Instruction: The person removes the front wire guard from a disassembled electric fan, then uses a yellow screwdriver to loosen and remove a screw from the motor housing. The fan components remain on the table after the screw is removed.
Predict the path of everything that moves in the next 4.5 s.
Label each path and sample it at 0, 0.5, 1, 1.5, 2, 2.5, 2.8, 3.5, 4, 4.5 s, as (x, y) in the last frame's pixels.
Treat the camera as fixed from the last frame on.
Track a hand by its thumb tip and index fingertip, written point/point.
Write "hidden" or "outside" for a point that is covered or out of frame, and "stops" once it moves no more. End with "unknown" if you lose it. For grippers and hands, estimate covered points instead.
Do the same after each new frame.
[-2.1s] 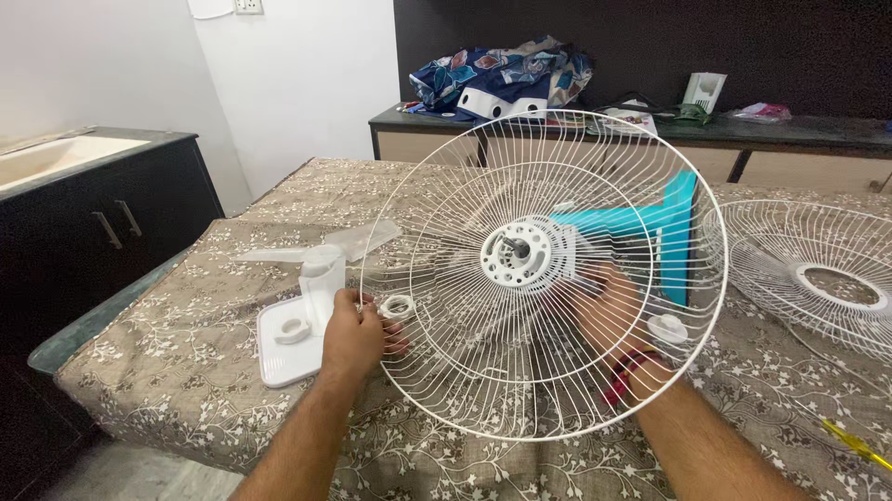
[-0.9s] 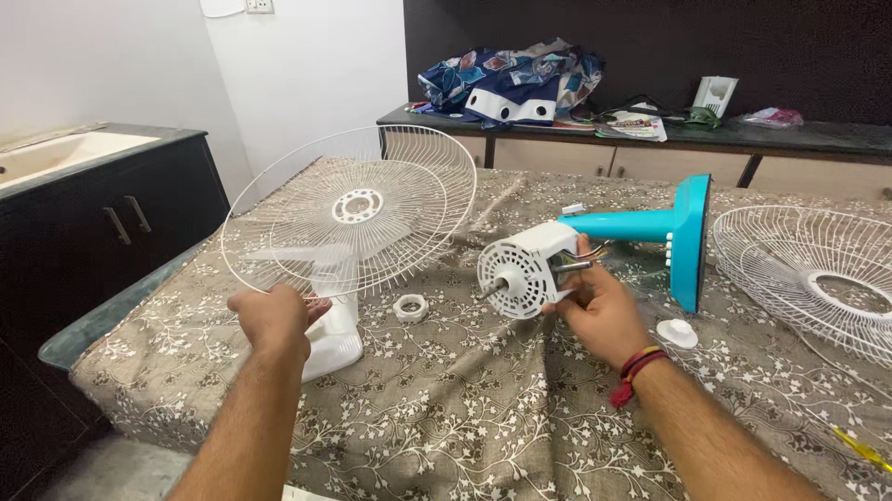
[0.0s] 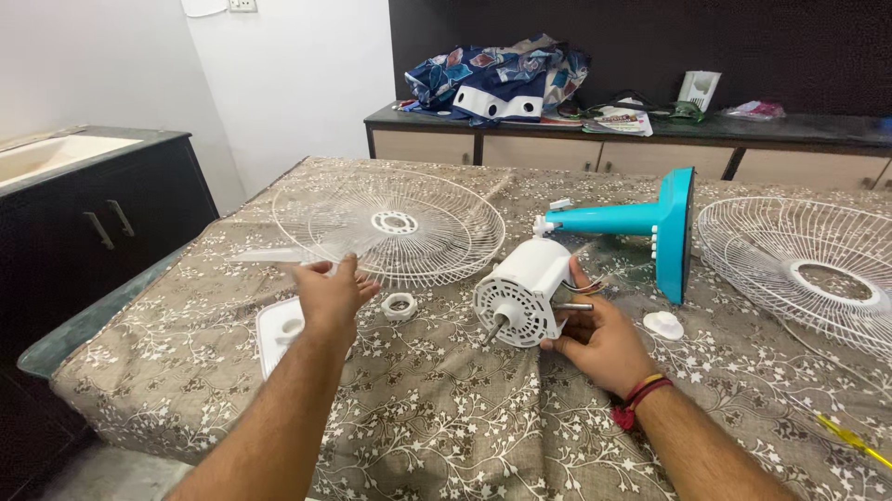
white wire fan guard with small hub: (394, 223) (436, 217) stops
white fan motor housing: (525, 294) (523, 291) (513, 289) (520, 293) (521, 278) (540, 307) (553, 308) (525, 300) stops
left hand: (349, 257)/(327, 264) (400, 265)/(387, 256) (485, 315)/(490, 344) (479, 328)/(485, 351) (457, 352)/(450, 369) (421, 348)/(422, 335) (416, 356)/(423, 337) (258, 305)/(210, 321) (232, 309)/(181, 321) (501, 325)/(480, 311)
right hand: (546, 345)/(550, 300) (540, 346)/(576, 252) (565, 295)/(549, 295) (558, 298)/(539, 316) (572, 284)/(553, 290) (597, 301)/(575, 310) (609, 302)/(585, 311) (575, 293)/(554, 303) (576, 295)/(554, 304) (581, 295)/(560, 309)

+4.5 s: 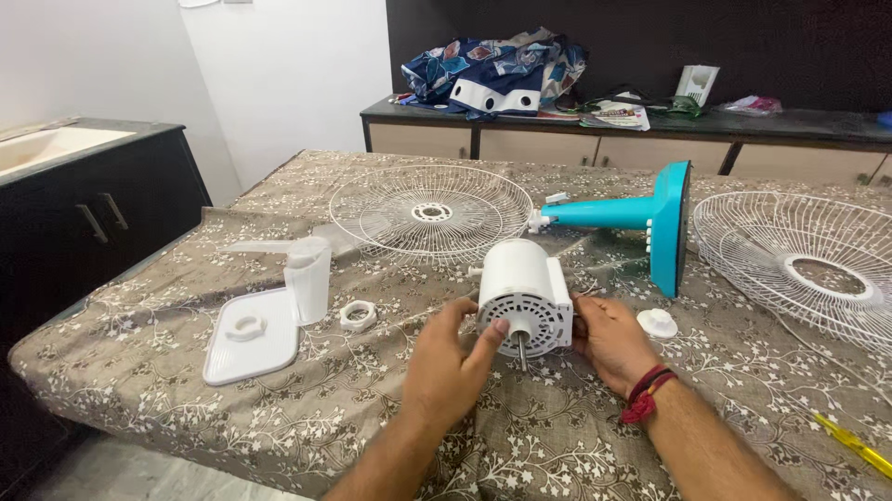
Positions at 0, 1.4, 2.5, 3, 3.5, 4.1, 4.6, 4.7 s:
white fan motor housing: (523, 296) (548, 300) (557, 301) (554, 300) (550, 302) (547, 297) (499, 294) (499, 295)
yellow screwdriver: (839, 433) (839, 433) (677, 411) (627, 398) (620, 338) (613, 332) (571, 311) (574, 315)
left hand: (492, 322)/(471, 307) (523, 366)/(498, 298) (521, 374)/(498, 307) (519, 378)/(500, 307) (521, 383)/(499, 305) (505, 379)/(497, 308) (475, 336)/(471, 299) (476, 337)/(471, 299)
right hand: (577, 292)/(555, 306) (641, 359)/(647, 355) (628, 330)/(614, 317) (603, 339)/(611, 312) (592, 335)/(592, 307) (582, 331)/(583, 296) (539, 315)/(531, 288) (536, 313)/(529, 285)

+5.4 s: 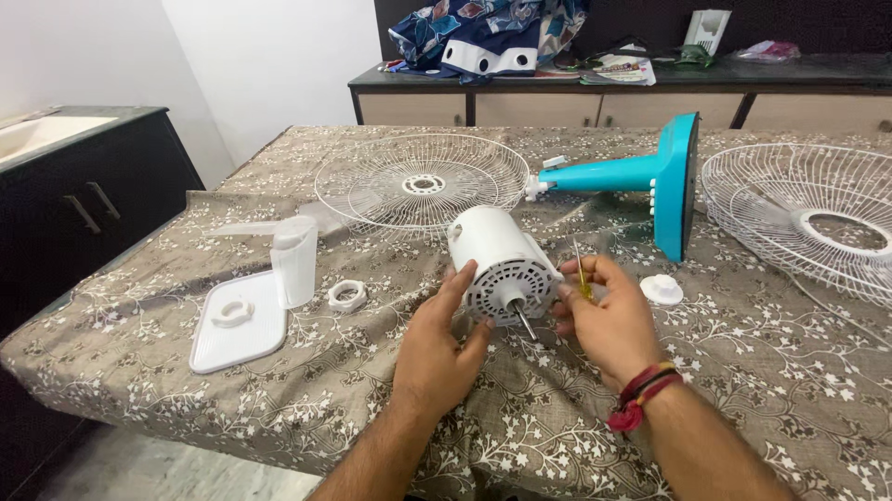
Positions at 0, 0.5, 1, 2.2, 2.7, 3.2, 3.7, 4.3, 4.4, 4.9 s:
white fan motor housing: (499, 264) (496, 260) (486, 263) (475, 266) stops
yellow screwdriver: (584, 285) (556, 290) (530, 304) (531, 320) (521, 318) (528, 331) (522, 336) (512, 312) (514, 311) (528, 337)
left hand: (489, 323)/(474, 260) (487, 316)/(465, 262) (526, 345)/(472, 257) (514, 341)/(462, 258) (510, 339)/(461, 259) (498, 337)/(457, 257) stops
right hand: (568, 295)/(565, 273) (559, 303)/(544, 278) (542, 322)/(535, 307) (540, 334)/(544, 331) (527, 327)/(531, 329) (528, 320)/(512, 327) (521, 314)/(507, 325) (514, 316)/(510, 333) (513, 310)/(517, 321) (521, 312)/(506, 327)

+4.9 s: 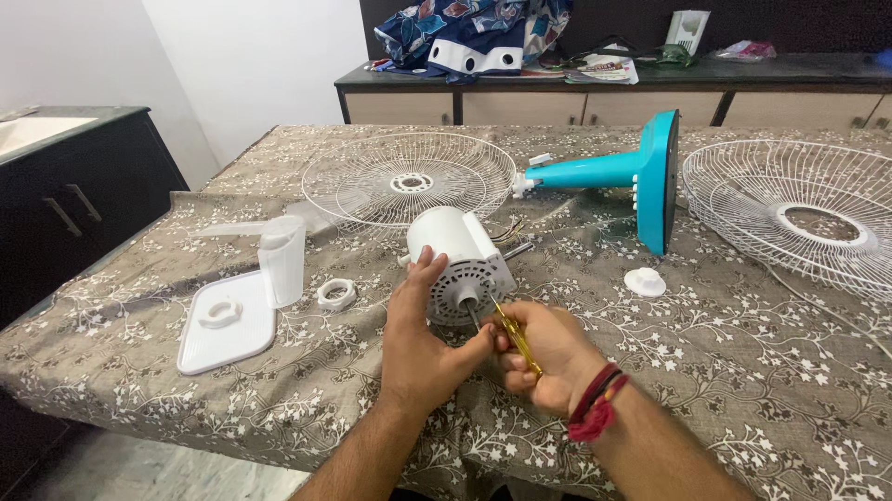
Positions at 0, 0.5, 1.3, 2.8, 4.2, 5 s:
yellow screwdriver: (514, 333) (502, 305) (516, 327) (509, 325) (510, 330) (516, 327)
left hand: (485, 329)/(440, 255) (485, 332)/(447, 254) (433, 278)/(438, 263) (446, 281)/(447, 250) stops
right hand: (507, 309)/(493, 324) (502, 309)/(494, 318) (510, 305)/(492, 322) (497, 303)/(480, 317) (490, 296)/(484, 312) (498, 297)/(495, 310)

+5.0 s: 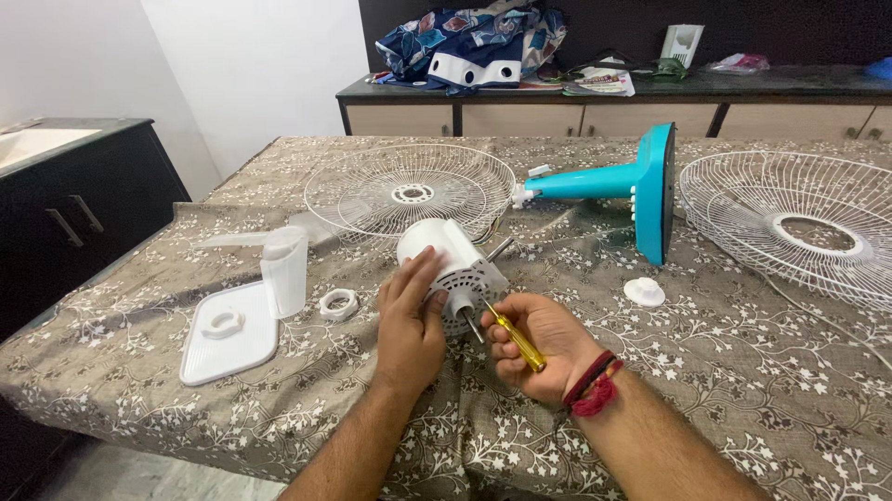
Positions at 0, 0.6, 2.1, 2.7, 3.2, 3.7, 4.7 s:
yellow screwdriver: (514, 335) hidden (489, 304) (512, 328) (496, 303) (513, 321) (502, 320)
left hand: (440, 293)/(435, 252) (440, 292)/(448, 258) (437, 293)/(442, 256) (437, 289)/(444, 254) (436, 293)/(447, 259) (439, 288)/(420, 240) (448, 292)/(447, 257)
right hand: (497, 306)/(494, 319) (492, 309)/(500, 311) (489, 313)/(492, 320) (507, 310)/(489, 325) (497, 312)/(492, 310) (511, 311)/(495, 330) (495, 327)/(506, 321)

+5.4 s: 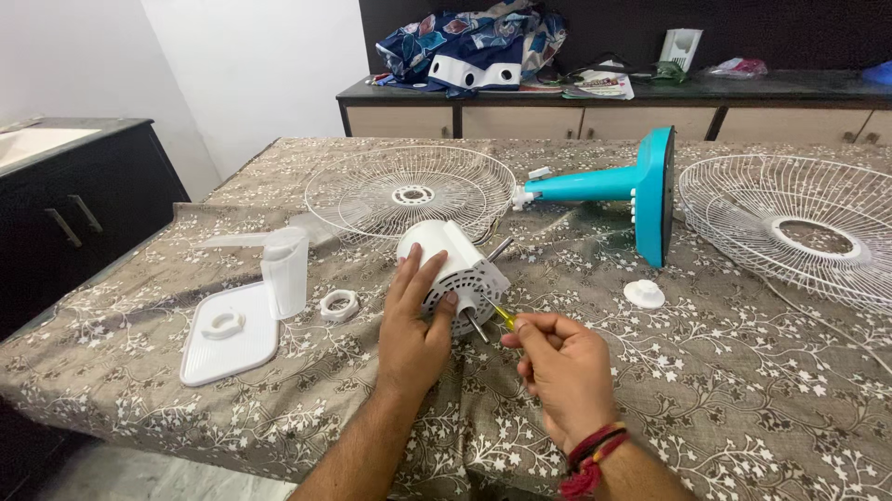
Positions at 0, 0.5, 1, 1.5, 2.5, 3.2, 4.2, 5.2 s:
yellow screwdriver: (507, 320) (501, 315) (507, 325) (537, 327) (517, 323) (509, 318) (512, 326) (534, 342)
left hand: (451, 295)/(443, 256) (450, 296)/(446, 259) (448, 295)/(436, 249) (452, 289)/(438, 252) (449, 295)/(441, 259) (447, 290)/(440, 256) (456, 295)/(440, 257) (496, 323)/(510, 307)
right hand: (522, 330)/(516, 322) (509, 318)/(508, 324) (496, 326)/(501, 302) (515, 320)/(512, 311) (505, 327)/(511, 321) (519, 319)/(521, 329) (500, 318)/(510, 340) (513, 321)/(515, 329)

